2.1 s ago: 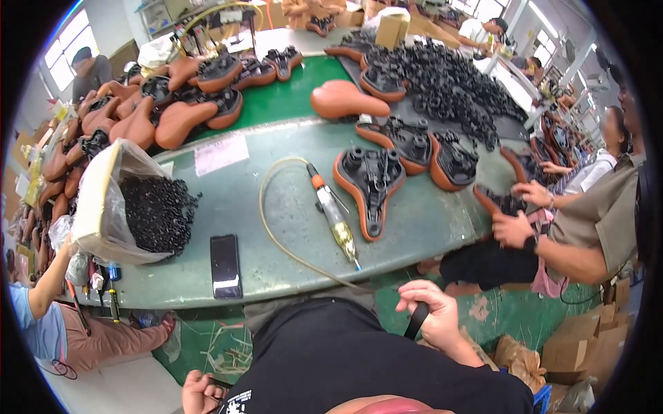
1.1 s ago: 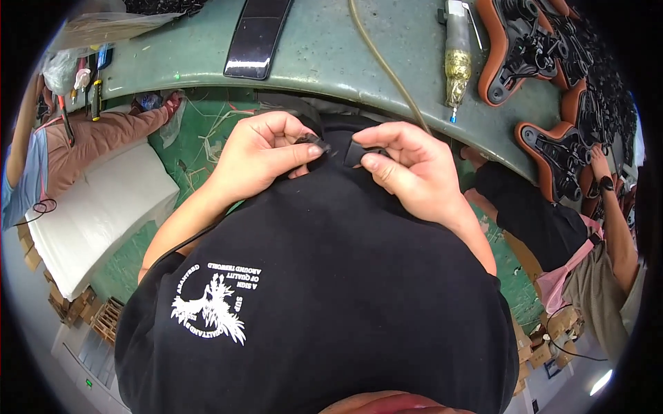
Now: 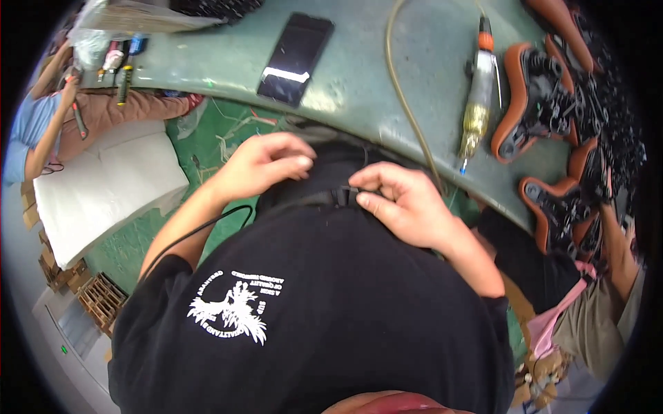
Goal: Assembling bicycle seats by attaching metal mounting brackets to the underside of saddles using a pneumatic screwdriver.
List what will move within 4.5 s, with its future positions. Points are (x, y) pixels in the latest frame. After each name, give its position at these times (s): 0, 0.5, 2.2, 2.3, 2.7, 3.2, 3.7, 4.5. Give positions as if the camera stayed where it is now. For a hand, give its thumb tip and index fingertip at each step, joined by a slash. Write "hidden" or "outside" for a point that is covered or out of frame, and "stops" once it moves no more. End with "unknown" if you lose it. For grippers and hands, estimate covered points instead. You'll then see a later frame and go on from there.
pneumatic screwdriver: (481, 93) (481, 93) (481, 93) (481, 93) (481, 93) (490, 70) (523, 129) (622, 236)
left hand: (306, 163)/(306, 160) (165, 162)/(166, 147) unknown

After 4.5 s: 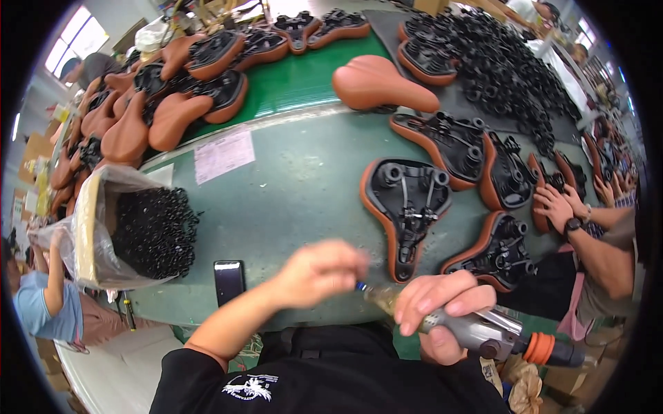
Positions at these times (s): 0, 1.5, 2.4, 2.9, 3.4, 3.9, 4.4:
pneumatic screwdriver: (466, 327) (208, 309) (215, 337) (288, 323) (325, 315) (291, 367) (226, 369)
black smartphone: (230, 282) (230, 282) (237, 278) (213, 307) (160, 292) stops
brown bicycle saddle: (406, 207) (341, 267) stops
left hand: (350, 268)/(358, 249) (326, 263)/(312, 245) (258, 288)/(218, 268) (212, 307)/(180, 299) (170, 287)/(166, 292) (213, 217)/(206, 219) (309, 290)/(317, 285)
right hand: (429, 333)/(458, 308) (325, 317)/(334, 297) (333, 344)/(336, 330) (379, 302)/(386, 261) (410, 305)/(428, 262) (412, 332)/(426, 291) (362, 358)/(389, 319)

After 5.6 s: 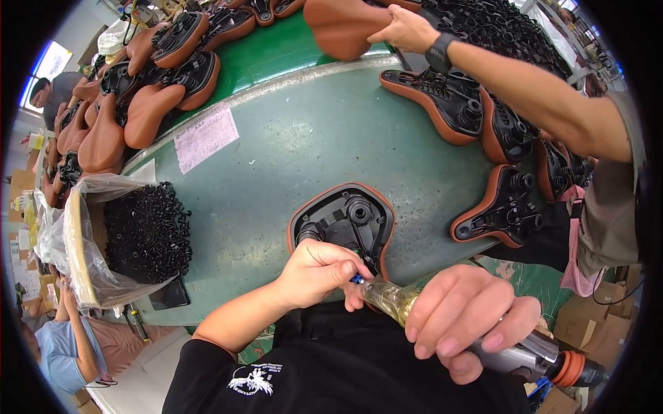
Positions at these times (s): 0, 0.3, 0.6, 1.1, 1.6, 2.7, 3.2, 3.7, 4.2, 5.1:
pneumatic screwdriver: (477, 333) (484, 310) (441, 279) (414, 242) (469, 203) hidden (411, 317) (421, 333) (406, 303) (329, 297)
brown bicycle saddle: (344, 230) (342, 242) (346, 247) (351, 260) (114, 83) stops
brown bicycle saddle: (440, 101) (440, 101) (440, 101) (440, 101) (440, 101) (440, 101) (440, 101) (440, 101) (344, 226) (358, 224)
left hand: (350, 277)/(363, 272) (344, 225)/(362, 183) (353, 230)/(368, 206) (358, 239)/(365, 213) (132, 146)/(126, 144) (208, 195)/(204, 195) (312, 283)/(317, 274) (315, 265)/(296, 234) (305, 236)/(286, 214) (318, 228)/(301, 214)
right hand: (436, 356)/(486, 338) (429, 295)/(476, 281) (378, 253)/(399, 237) (362, 233)/(368, 216) (433, 206)/(441, 178) (393, 253)/(367, 224) (416, 333)/(433, 293) (399, 359)/(433, 342) (391, 316)/(427, 290) (314, 296)/(316, 273)

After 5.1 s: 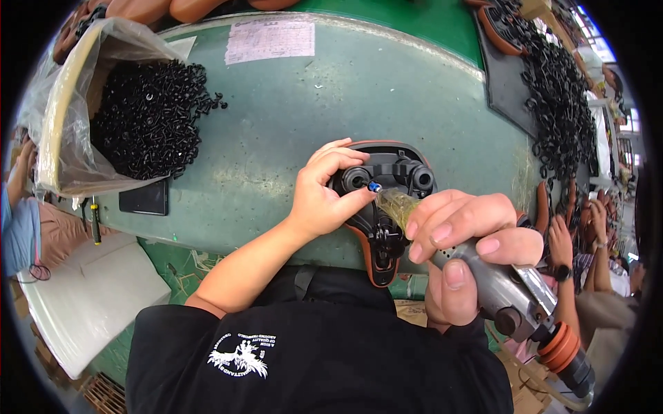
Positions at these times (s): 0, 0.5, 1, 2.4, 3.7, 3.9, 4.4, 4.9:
pneumatic screwdriver: (487, 277) (400, 278) (431, 258) (536, 327) (489, 243) (496, 240) (487, 260) (505, 242)
brown bicycle saddle: (383, 199) (390, 195) (386, 198) (375, 211) (376, 234) (373, 231) (374, 236) (377, 231)
left hand: (368, 188)/(358, 166) (372, 190)/(361, 167) (367, 206)/(359, 176) (385, 197)/(423, 165) (393, 211)/(399, 186) (392, 212)/(402, 186) (390, 213)/(407, 193) (392, 214)/(408, 191)
right hand: (450, 271)/(487, 249) (350, 256)/(371, 244) (367, 238)/(387, 218) (505, 319)/(541, 313) (436, 216)/(457, 207) (441, 213)/(468, 195) (471, 275)/(475, 204) (506, 308)/(497, 209)

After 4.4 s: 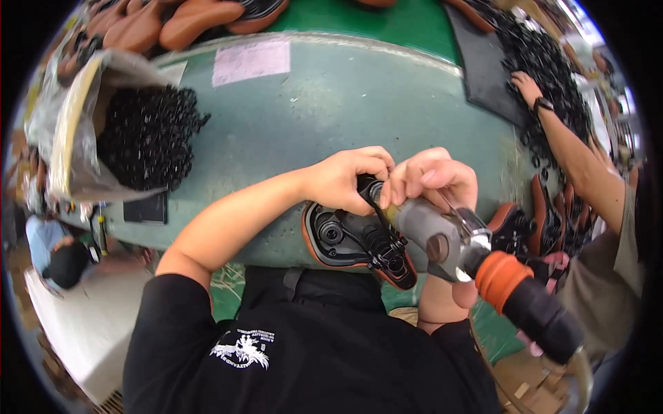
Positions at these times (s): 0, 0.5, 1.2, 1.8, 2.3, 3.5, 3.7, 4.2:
pneumatic screwdriver: (445, 240) (458, 216) (515, 253) (444, 219) (421, 246) (496, 241) (466, 228) (426, 221)
right hand: (431, 257)/(423, 183) (469, 288)/(448, 185) (477, 263)/(504, 202) (378, 207)/(399, 180) (367, 222)/(384, 196) (425, 223)/(457, 190) (401, 209)/(423, 180) (368, 205)/(375, 179)

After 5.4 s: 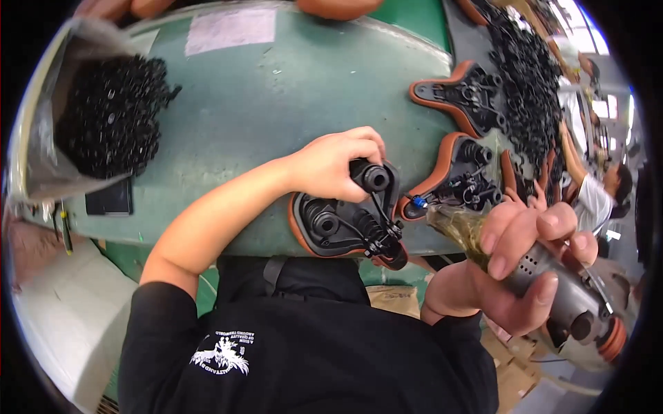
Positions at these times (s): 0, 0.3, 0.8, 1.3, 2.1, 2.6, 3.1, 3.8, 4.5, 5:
pneumatic screwdriver: (534, 274) (536, 237) (546, 247) (533, 249) (498, 243) (532, 281) (527, 278) (475, 221) (493, 229) (414, 204)
brown bicycle saddle: (345, 215) (349, 211) (351, 212) (358, 212) (353, 215) (383, 211) (358, 210) (345, 217) hidden hidden
left hand: (359, 194)/(373, 172) (354, 195)/(373, 169) (345, 193)/(362, 166) (364, 200)/(368, 167) (373, 201)/(372, 171) (383, 214)/(397, 207) (350, 198)/(378, 159) (359, 194)/(369, 169) unknown
right hand: (536, 298)/(585, 232) (570, 308)/(559, 177) (565, 312)/(576, 209) (567, 291)/(569, 197) (530, 328)/(527, 206) (549, 347)/(579, 263) (515, 323)/(530, 258) (415, 196)/(427, 187) (470, 219)/(484, 173) (366, 199)/(384, 176)

